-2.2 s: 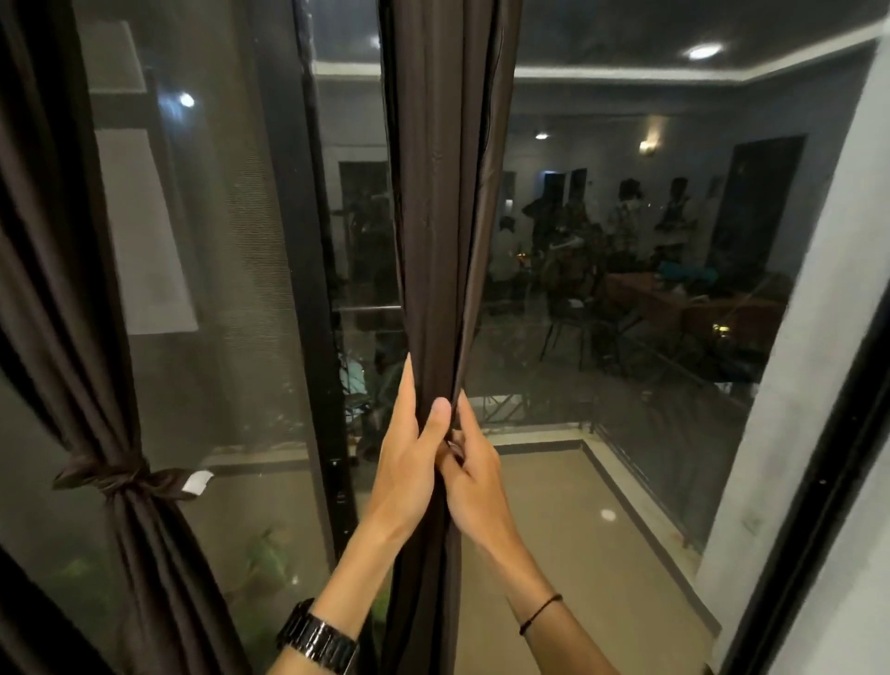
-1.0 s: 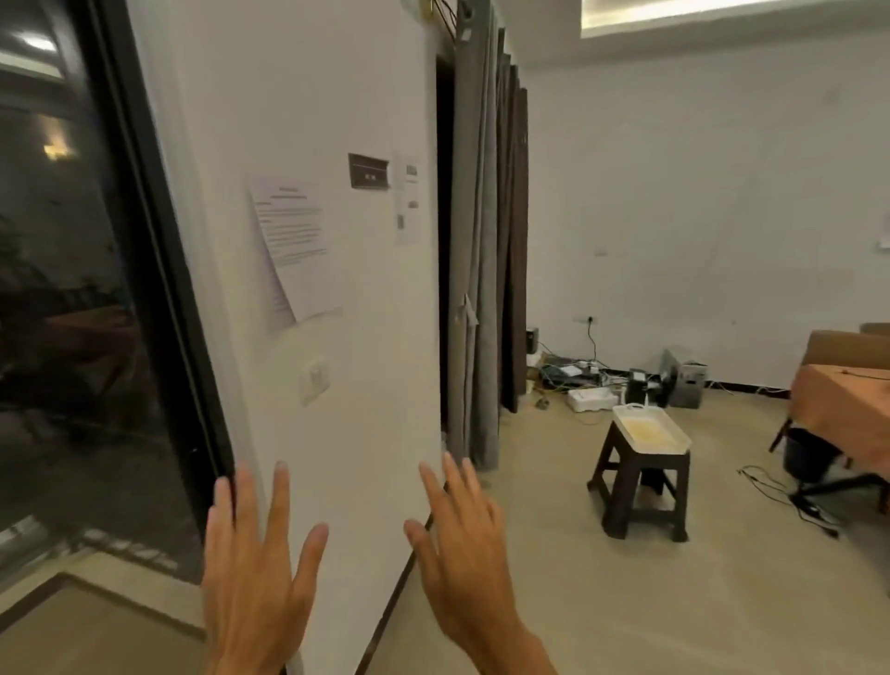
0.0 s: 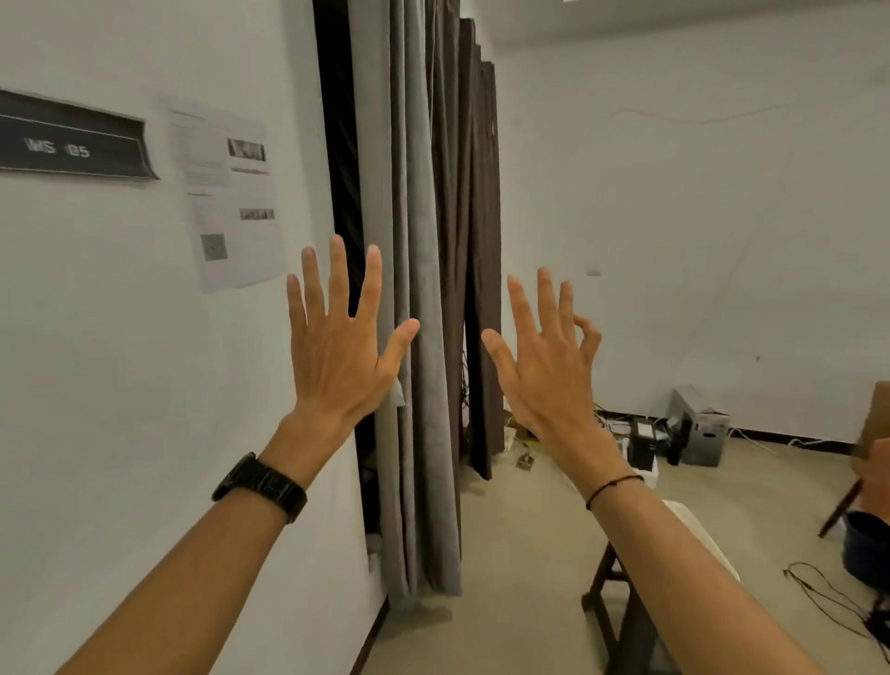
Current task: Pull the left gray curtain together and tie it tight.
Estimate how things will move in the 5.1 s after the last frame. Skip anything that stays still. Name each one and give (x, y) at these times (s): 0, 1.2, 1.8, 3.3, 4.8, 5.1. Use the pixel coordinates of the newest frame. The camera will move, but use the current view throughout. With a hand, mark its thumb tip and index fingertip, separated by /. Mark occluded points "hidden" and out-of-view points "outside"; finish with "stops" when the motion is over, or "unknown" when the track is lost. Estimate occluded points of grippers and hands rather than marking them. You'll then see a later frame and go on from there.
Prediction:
gray curtain: (410, 292) (410, 292) (408, 126) (410, 127) (385, 190) (356, 246)
left hand: (413, 319)/(369, 250) (394, 157)/(384, 118) (387, 58)/(389, 24) (400, 17)/(361, 18) (390, 79)/(364, 68) (372, 165)/(353, 159)
right hand: (490, 332)/(516, 285) (427, 178)/(431, 154) (401, 100)/(397, 104) (410, 46)/(417, 38) (404, 105)/(376, 89) (384, 185)/(368, 168)

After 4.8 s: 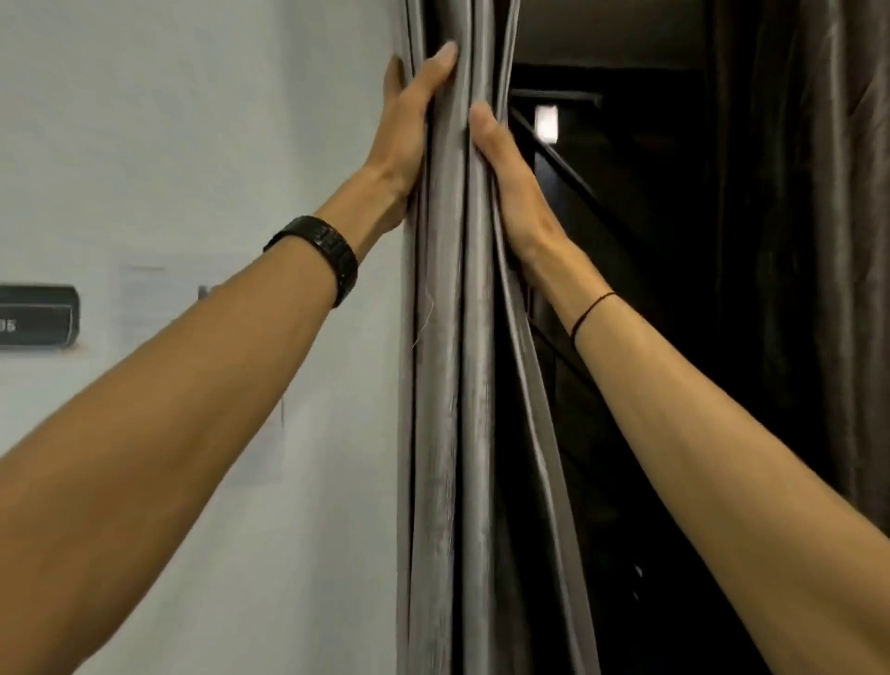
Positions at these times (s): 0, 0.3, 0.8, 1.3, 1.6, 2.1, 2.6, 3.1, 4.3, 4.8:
gray curtain: (470, 348) (456, 467) (447, 520) (466, 525) (466, 525) (455, 643) outside (413, 670) outside outside
left hand: (458, 76)/(448, 95) (446, 292)/(448, 283) (436, 602)/(455, 527) outside outside outside outside outside outside outside
right hand: (456, 117)/(457, 122) (433, 339)/(447, 299) (414, 561)/(450, 495) (466, 600)/(475, 527) (472, 600)/(484, 522) (467, 624)/(480, 528) outside/(410, 649) outside outside outside

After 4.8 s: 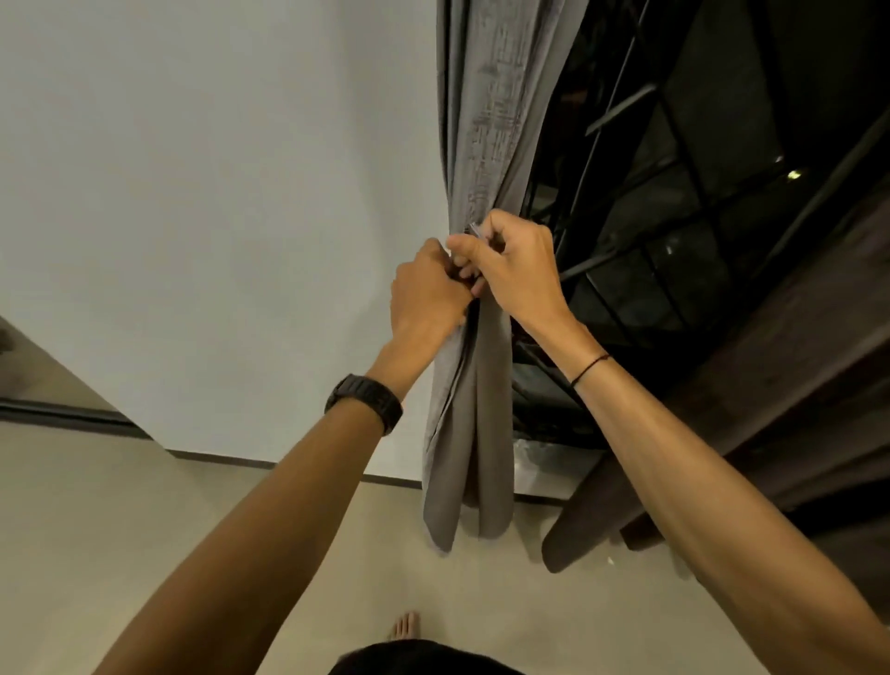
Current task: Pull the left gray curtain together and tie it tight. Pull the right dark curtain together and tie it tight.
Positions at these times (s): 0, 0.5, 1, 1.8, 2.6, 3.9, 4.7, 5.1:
gray curtain: (484, 209) (489, 215) (485, 223) (487, 227) (475, 214) hidden hidden hidden
left hand: (470, 278)/(453, 276) (457, 277)/(473, 273) (481, 284)/(494, 281) (455, 284)/(463, 257) (472, 258)/(462, 260) unknown
right hand: (451, 236)/(481, 260) (502, 266)/(482, 246) (498, 254)/(502, 256) (486, 305)/(461, 308) (481, 275)/(488, 277) outside unknown

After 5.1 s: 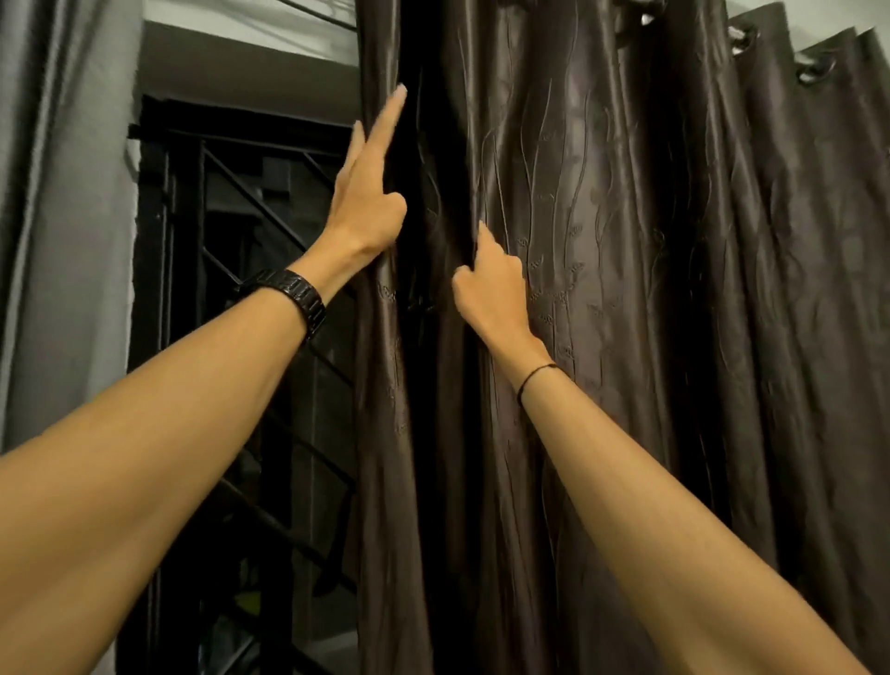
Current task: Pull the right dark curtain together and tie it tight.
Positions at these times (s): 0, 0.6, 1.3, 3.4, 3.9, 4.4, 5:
dark brown curtain: (521, 348) (468, 335) (492, 322) (443, 438) (439, 429) (422, 432) (478, 439)
left hand: (385, 207)/(394, 97) (321, 178)/(322, 102) (419, 235)/(402, 173) (444, 464)/(426, 423) (409, 506)/(396, 469) (384, 527)/(389, 539) (462, 550)/(454, 567)
right hand: (463, 268)/(481, 221) (352, 219)/(354, 203) (452, 237)/(443, 247) unknown

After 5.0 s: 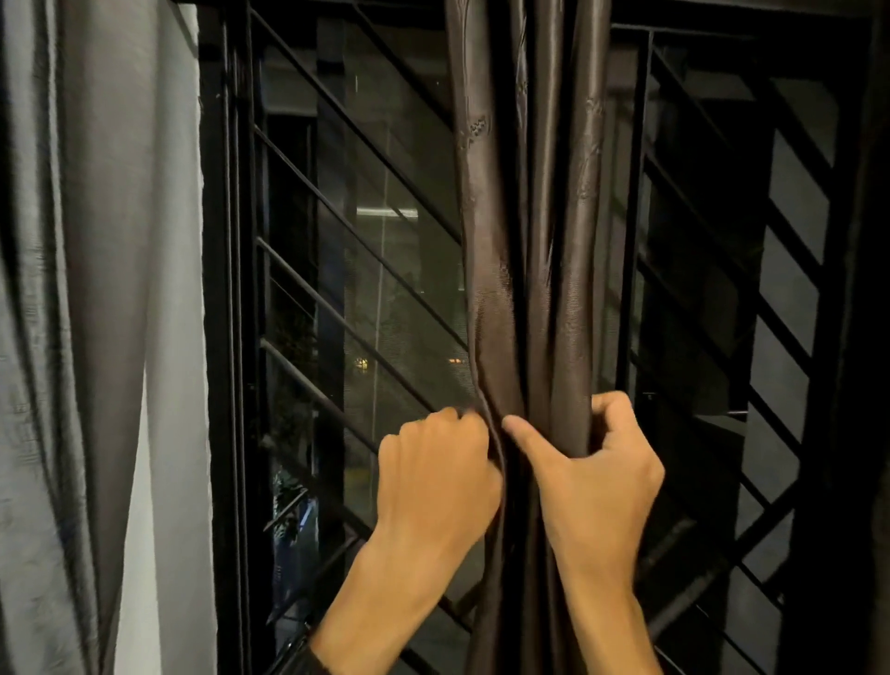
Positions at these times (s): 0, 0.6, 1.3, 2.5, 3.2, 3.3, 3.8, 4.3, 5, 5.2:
dark brown curtain: (533, 348) (476, 350) (492, 363) (490, 354) (487, 363) (485, 362) (502, 362) (480, 382) outside outside
left hand: (482, 444)/(472, 458) (500, 381)/(484, 378) (501, 395)/(491, 376) (476, 363)/(447, 339) (450, 376)/(473, 338) (453, 379)/(476, 338) (490, 338)/(503, 344) (440, 342)/(440, 330) (752, 323)/(743, 249) outside/(844, 208)
right hand: (505, 417)/(559, 417) (479, 379)/(481, 397) (542, 421)/(527, 376) (495, 365)/(478, 345) (475, 377)/(474, 371) (480, 384)/(489, 375) (508, 353)/(520, 365) (527, 405)/(543, 419) (723, 296)/(748, 234) (857, 282)/(889, 212)

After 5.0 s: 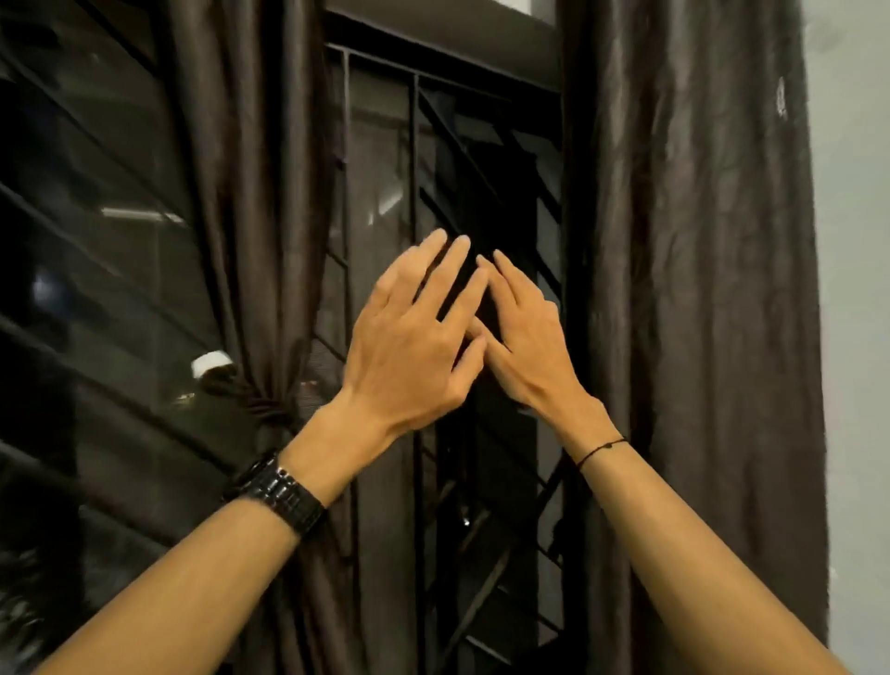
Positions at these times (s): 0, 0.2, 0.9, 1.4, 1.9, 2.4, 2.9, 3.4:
dark brown curtain: (702, 334) (702, 334) (691, 248) (698, 239) (713, 214) (653, 190) (653, 205) (622, 219)
left hand: (481, 334)/(472, 269) (577, 303)/(546, 238) (675, 141)/(664, 53) (589, 98)/(579, 94) (668, 97)/(656, 19) (601, 47)/(551, 16) (614, 83)/(602, 0) (603, 49)/outside
right hand: (465, 311)/(484, 257) (562, 297)/(576, 243) (671, 157)/(731, 119) (580, 116)/(557, 124) (681, 137)/(731, 124) (581, 91)/(573, 93) (661, 102)/(658, 90) (601, 35)/(574, 29)

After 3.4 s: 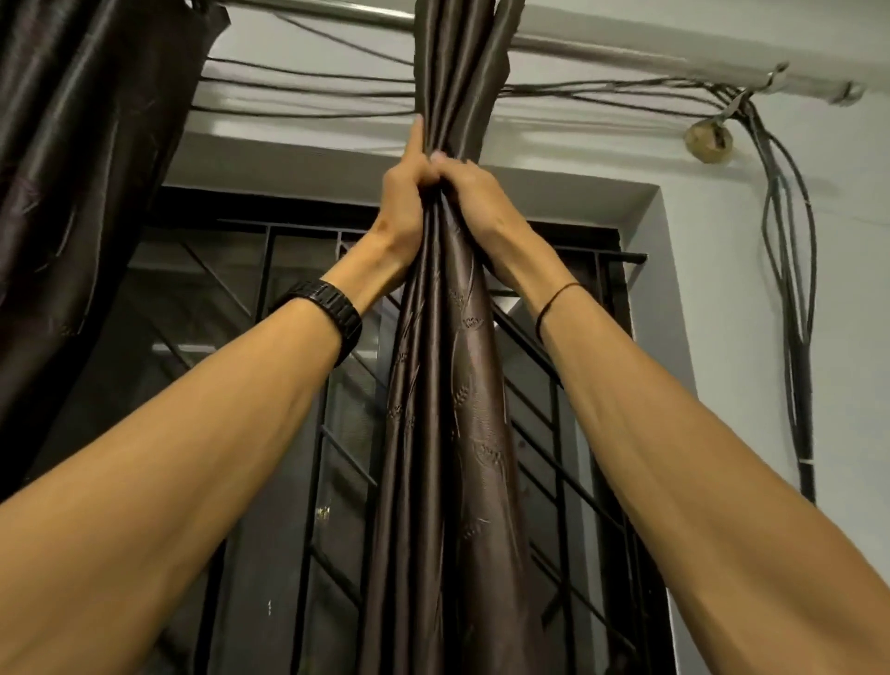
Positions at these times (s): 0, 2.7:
dark brown curtain: (448, 376) outside
left hand: (431, 181)/(426, 138) outside
right hand: (431, 168)/(419, 169) outside

